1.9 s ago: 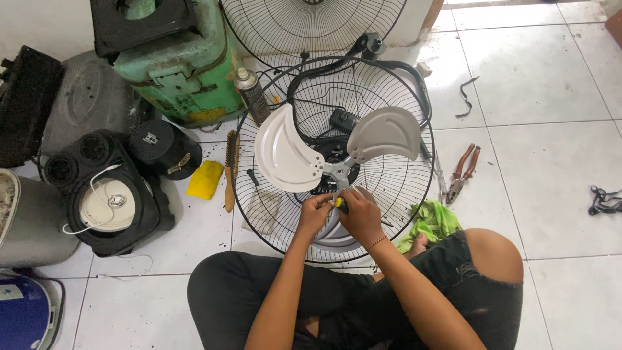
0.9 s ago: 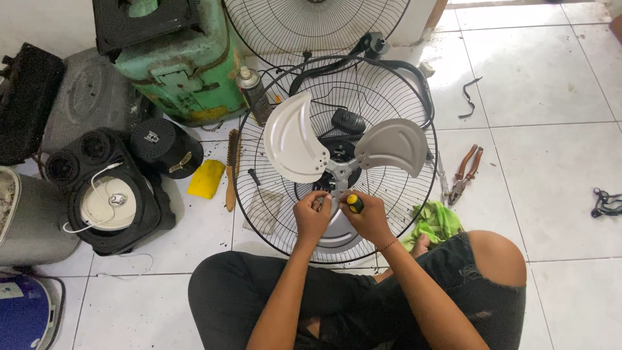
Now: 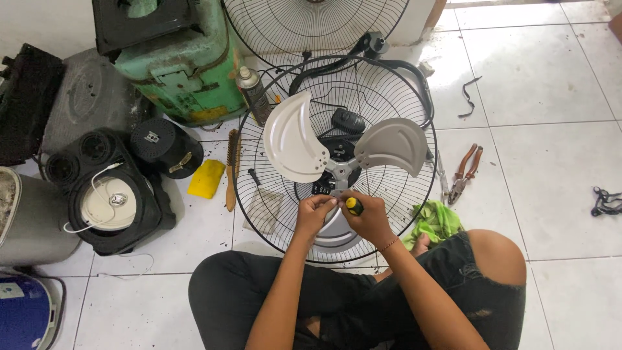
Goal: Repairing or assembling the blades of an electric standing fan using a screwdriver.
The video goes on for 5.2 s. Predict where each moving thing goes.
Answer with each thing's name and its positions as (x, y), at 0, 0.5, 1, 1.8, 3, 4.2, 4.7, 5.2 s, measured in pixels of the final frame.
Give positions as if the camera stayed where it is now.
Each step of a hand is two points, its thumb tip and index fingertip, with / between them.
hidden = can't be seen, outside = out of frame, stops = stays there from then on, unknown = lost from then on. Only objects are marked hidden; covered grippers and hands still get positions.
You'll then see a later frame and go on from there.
yellow and black screwdriver: (354, 206) (353, 207) (342, 207) (337, 206) (340, 205) (341, 203) (343, 205) (357, 199)

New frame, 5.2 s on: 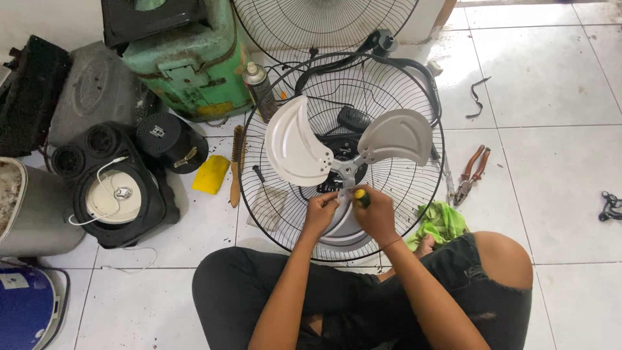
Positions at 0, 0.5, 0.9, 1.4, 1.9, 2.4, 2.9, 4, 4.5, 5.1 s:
yellow and black screwdriver: (362, 197) (367, 198) (375, 194) (367, 199) (367, 199) (369, 199) (364, 199) stops
right hand: (354, 202)/(354, 192) (359, 199)/(359, 193) (370, 197)/(369, 189) (360, 200)/(360, 194) (365, 203)/(362, 192) (368, 202)/(365, 192) (366, 201)/(365, 192) stops

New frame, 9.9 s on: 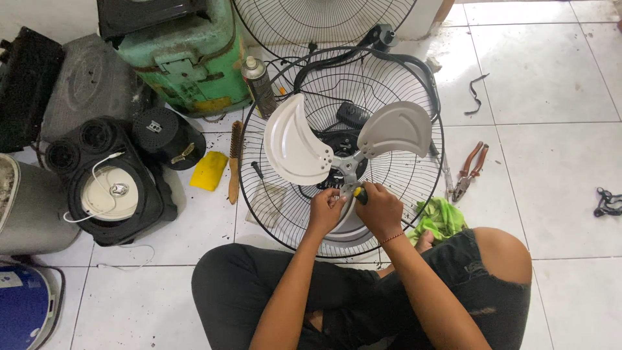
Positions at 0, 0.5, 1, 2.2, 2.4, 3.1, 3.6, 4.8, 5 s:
yellow and black screwdriver: (361, 194) (361, 194) (369, 191) (419, 206) (403, 207) (398, 204) (410, 207) (404, 202) (416, 199)
left hand: (344, 200)/(344, 197) (344, 200)/(344, 197) (356, 191)/(352, 184) (361, 192)/(357, 186) (362, 191)/(357, 185) (361, 191)/(357, 185) (361, 191)/(356, 185) (375, 219)/(379, 218) (342, 207)/(357, 193)
right hand: (361, 200)/(365, 188) (359, 197)/(365, 190) (362, 194)/(366, 186) (409, 208)/(421, 201) (395, 208)/(404, 203) (392, 203)/(400, 199) (403, 200)/(410, 201) (416, 182)/(401, 190) (396, 197)/(399, 194)

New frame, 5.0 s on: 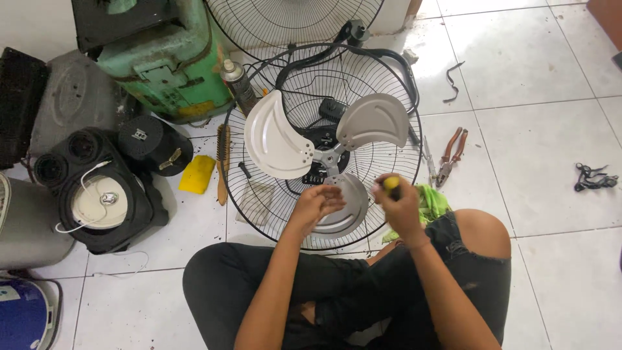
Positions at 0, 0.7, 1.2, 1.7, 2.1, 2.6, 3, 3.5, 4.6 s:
yellow and black screwdriver: (391, 188) (356, 205) (351, 213) (352, 213) (346, 199) (343, 201) (344, 200) (362, 193) (364, 196)
left hand: (324, 202)/(338, 188) (337, 195)/(344, 186) (339, 204)/(339, 203) (322, 191)/(323, 187) (325, 191)/(327, 187) (325, 189)/(326, 186) (326, 191)/(327, 190) (327, 190)/(329, 186) (328, 189)/(324, 182)
right hand: (372, 187)/(375, 185) (342, 204)/(343, 199) (344, 213)/(344, 203) (343, 213)/(342, 204) (339, 201)/(341, 194) (336, 207)/(341, 202) (336, 205)/(341, 200) (350, 198)/(352, 192) (364, 198)/(372, 191)

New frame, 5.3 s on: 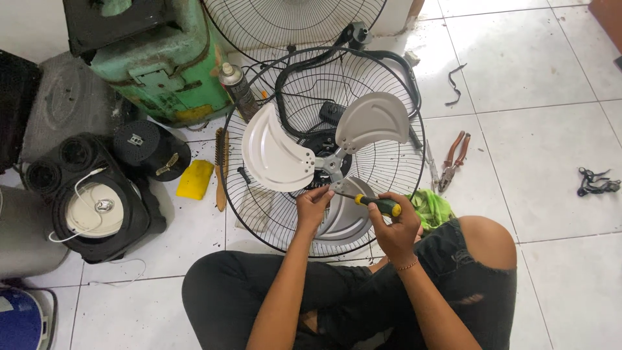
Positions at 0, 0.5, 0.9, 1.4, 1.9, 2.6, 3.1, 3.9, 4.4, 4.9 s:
yellow and black screwdriver: (372, 203) (373, 203) (372, 202) (368, 205) (369, 205) (368, 205) (370, 204) (359, 202) stops
right hand: (373, 204)/(383, 197) (373, 204)/(382, 197) (370, 203)/(380, 196) (368, 206)/(377, 202) (369, 205)/(379, 201) (369, 205)/(378, 201) (370, 204)/(379, 201) (357, 206)/(368, 188) (362, 207)/(364, 197) (355, 212)/(366, 199)

